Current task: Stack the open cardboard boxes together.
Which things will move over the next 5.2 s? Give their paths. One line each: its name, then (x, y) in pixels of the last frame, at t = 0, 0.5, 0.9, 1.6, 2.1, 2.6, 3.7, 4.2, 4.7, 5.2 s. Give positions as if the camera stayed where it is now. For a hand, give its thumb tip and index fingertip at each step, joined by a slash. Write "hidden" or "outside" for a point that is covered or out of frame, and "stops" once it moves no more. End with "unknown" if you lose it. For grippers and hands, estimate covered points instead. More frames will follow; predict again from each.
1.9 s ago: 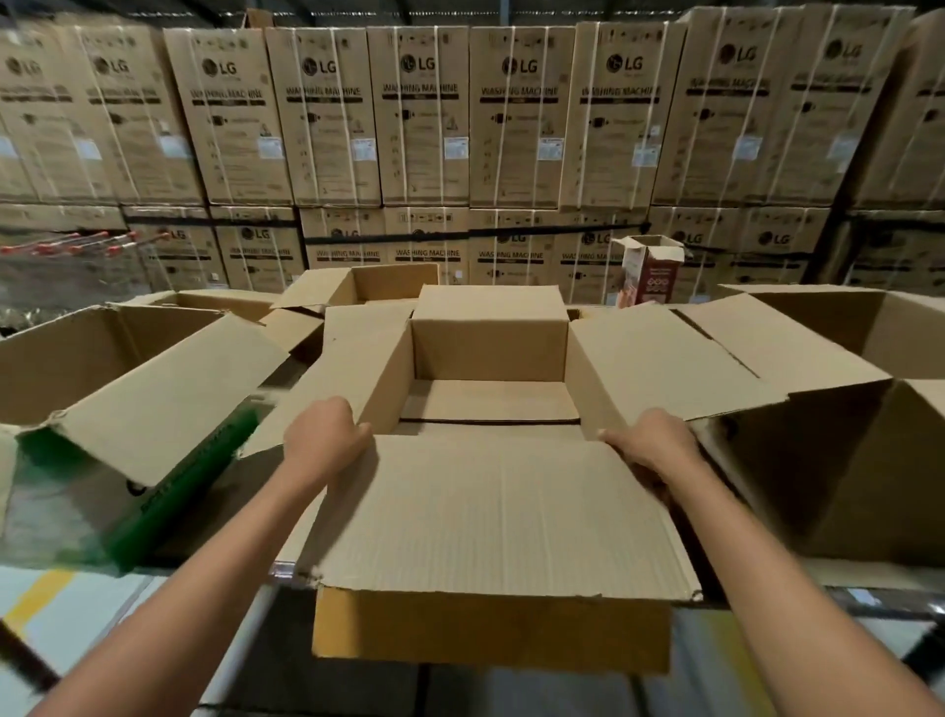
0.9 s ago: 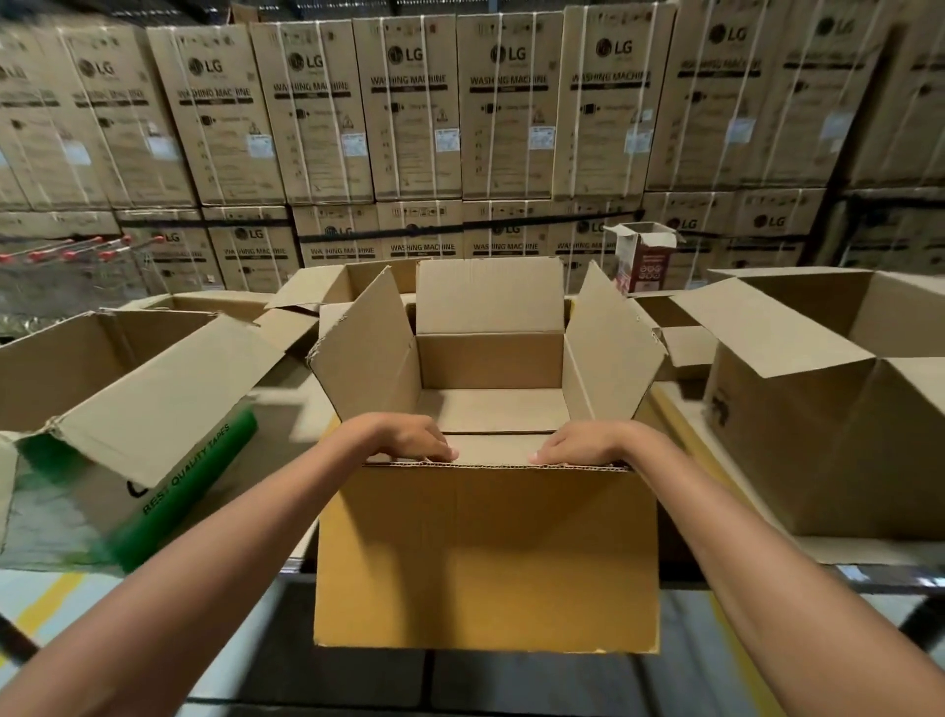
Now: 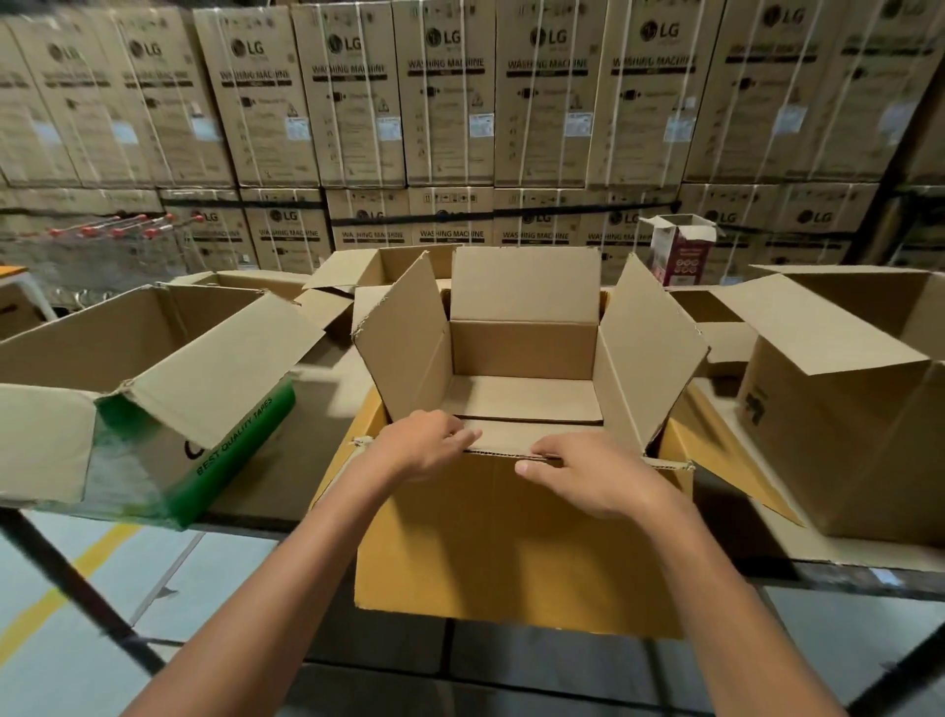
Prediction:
brown cardboard box with straight bottom seam: (524, 384) (516, 299) stops
left hand: (479, 425)/(450, 454) (39, 488)/(59, 440) outside outside outside outside (87, 260)/(90, 252) (189, 230)/(193, 223) (277, 212)/(282, 205) (339, 210)/(347, 207)
right hand: (516, 461)/(528, 454) (71, 568)/(123, 438) outside outside outside outside (110, 254)/(129, 249) (210, 234)/(219, 227) (286, 220)/(295, 214) (335, 218)/(344, 214)

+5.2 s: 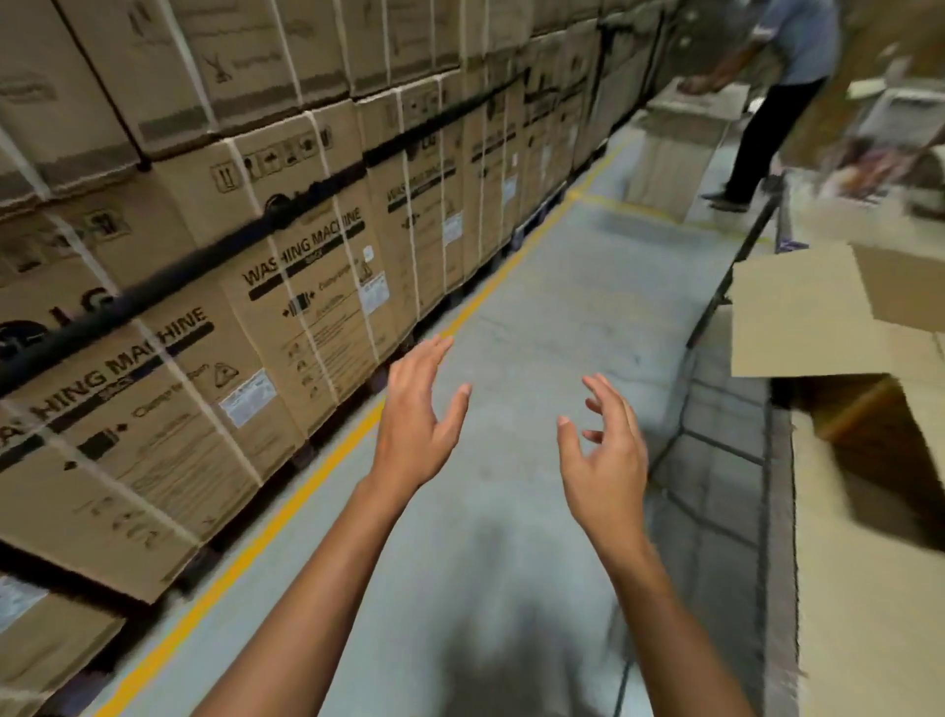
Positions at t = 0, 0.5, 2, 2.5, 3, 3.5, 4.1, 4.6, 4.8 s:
wide brown cardboard box with gapped bottom: (879, 333) (879, 333) (939, 388) (925, 388) (932, 374) (767, 375) (552, 521) outside outside
left hand: (466, 381)/(449, 343) (600, 264)/(599, 237) (882, 278)/(877, 285) (874, 260)/(869, 271) (783, 277)/(783, 292) (704, 264)/(742, 255) (605, 346)/(650, 354) (614, 575)/(628, 603) outside
right hand: (569, 421)/(585, 377) (677, 292)/(705, 265) outside (923, 373)/outside (762, 357)/(753, 361) (623, 355)/(622, 350) (394, 398)/(393, 393) (290, 526)/(279, 529) (251, 608)/(243, 591)

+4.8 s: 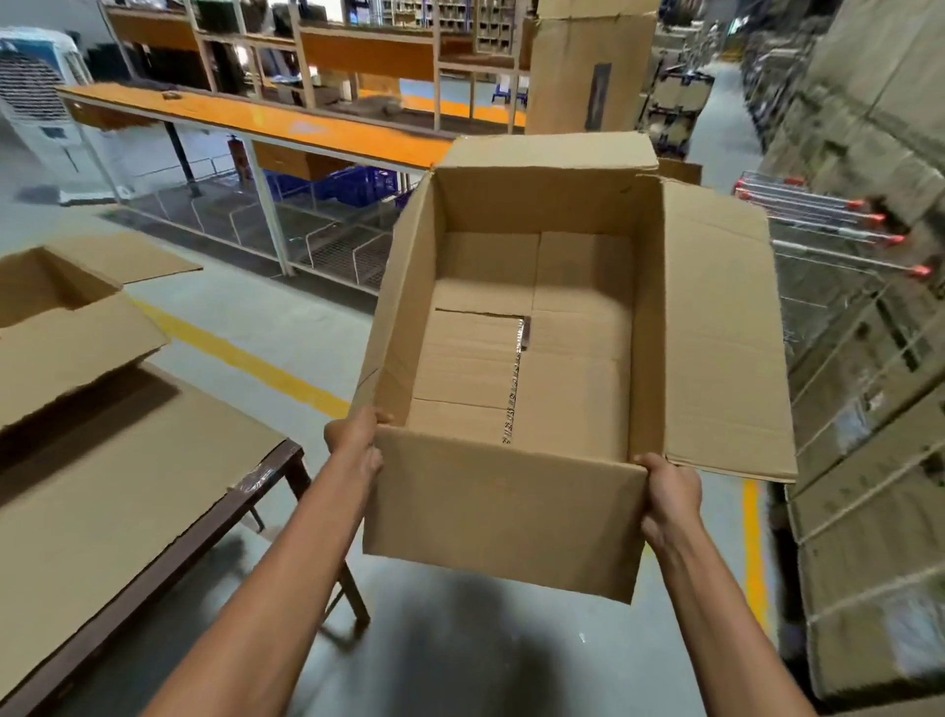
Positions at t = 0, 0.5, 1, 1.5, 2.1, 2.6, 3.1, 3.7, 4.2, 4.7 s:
wide brown cardboard box with gapped bottom: (524, 362) (505, 285) (434, 249) (335, 215) (259, 200) (180, 176) (55, 162) outside outside outside
left hand: (391, 420)/(383, 416) (415, 326)/(401, 328) (366, 284)/(372, 279) (278, 238)/(281, 238) (215, 232)/(207, 221) (148, 212)/(143, 203) (43, 201)/(29, 203) outside outside outside
right hand: (632, 459)/(644, 466) (583, 340)/(586, 344) (500, 267)/(500, 271) (399, 218)/(401, 227) (314, 193)/(316, 202) (228, 163)/(229, 171) (114, 150)/(116, 157) outside outside outside

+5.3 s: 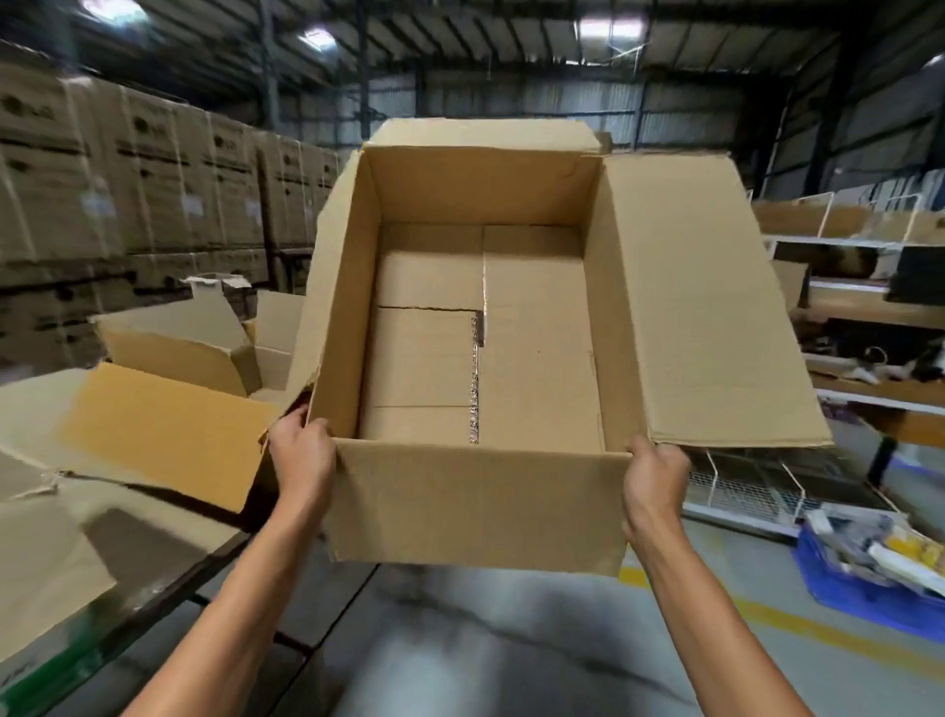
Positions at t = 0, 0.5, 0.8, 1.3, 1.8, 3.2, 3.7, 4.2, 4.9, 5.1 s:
wide brown cardboard box with gapped bottom: (480, 347) (415, 267) (356, 236) (317, 272) (303, 334) (341, 325) (338, 339) (371, 324) (398, 342) hidden
left hand: (321, 428)/(338, 410) (296, 327)/(305, 329) (267, 279)/(275, 282) (243, 295)/(247, 288) (261, 375)/(255, 385) (330, 359)/(316, 371) (334, 370)/(316, 385) (364, 356)/(343, 369) (463, 536)/(435, 546) (472, 615)/(441, 641)
right hand: (626, 443)/(638, 458) (511, 324)/(516, 327) (441, 277)/(443, 280) (369, 274)/(372, 282) (346, 341)/(347, 346) (362, 341)/(356, 348) (358, 360)/(354, 369) (369, 359)/(356, 363) (446, 487)/(409, 482) (433, 564)/(402, 566)

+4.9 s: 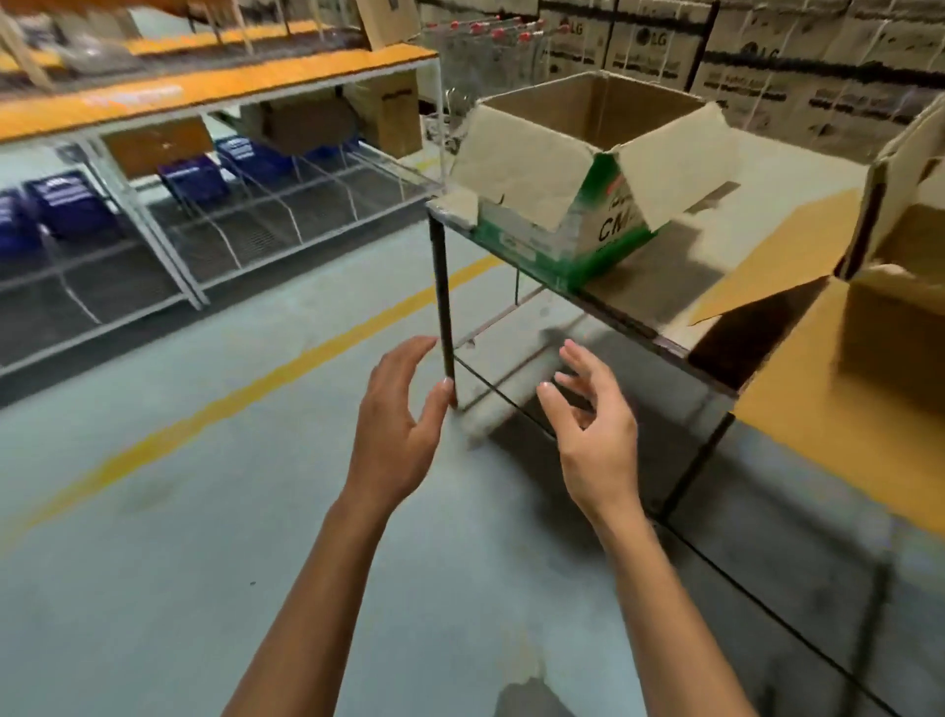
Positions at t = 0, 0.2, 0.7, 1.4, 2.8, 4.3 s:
narrow shallow brown cardboard box: (691, 103) (691, 103) (691, 103) (691, 103) (691, 103) (629, 213)
left hand: (444, 379)/(437, 341) (369, 375)/(361, 341) (313, 287)/(300, 271) (252, 176)/(243, 165) (454, 56)/(461, 48) (607, 102)/(616, 109)
right hand: (543, 389)/(560, 345) (451, 371)/(459, 342) (383, 286)/(398, 259) (299, 176)/(313, 164) (463, 54)/(478, 47) (550, 128)/(551, 134)

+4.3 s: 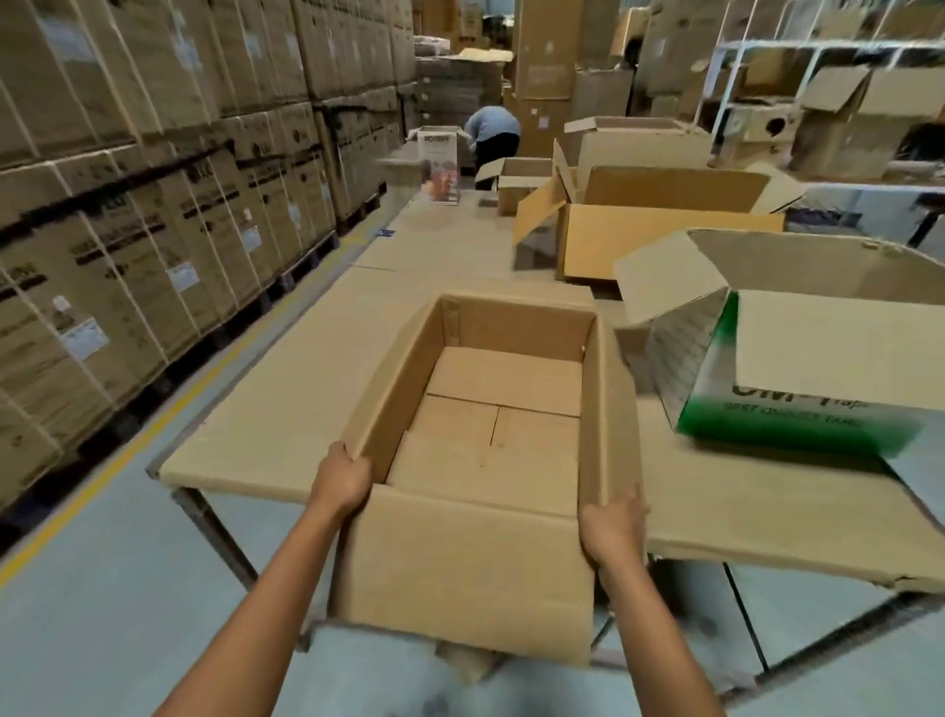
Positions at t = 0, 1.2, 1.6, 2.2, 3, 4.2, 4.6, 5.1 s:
narrow shallow brown cardboard box: (487, 451) outside outside outside outside outside outside outside
left hand: (368, 465)/(355, 460) outside outside outside outside outside outside outside
right hand: (585, 516)/(632, 483) outside unknown

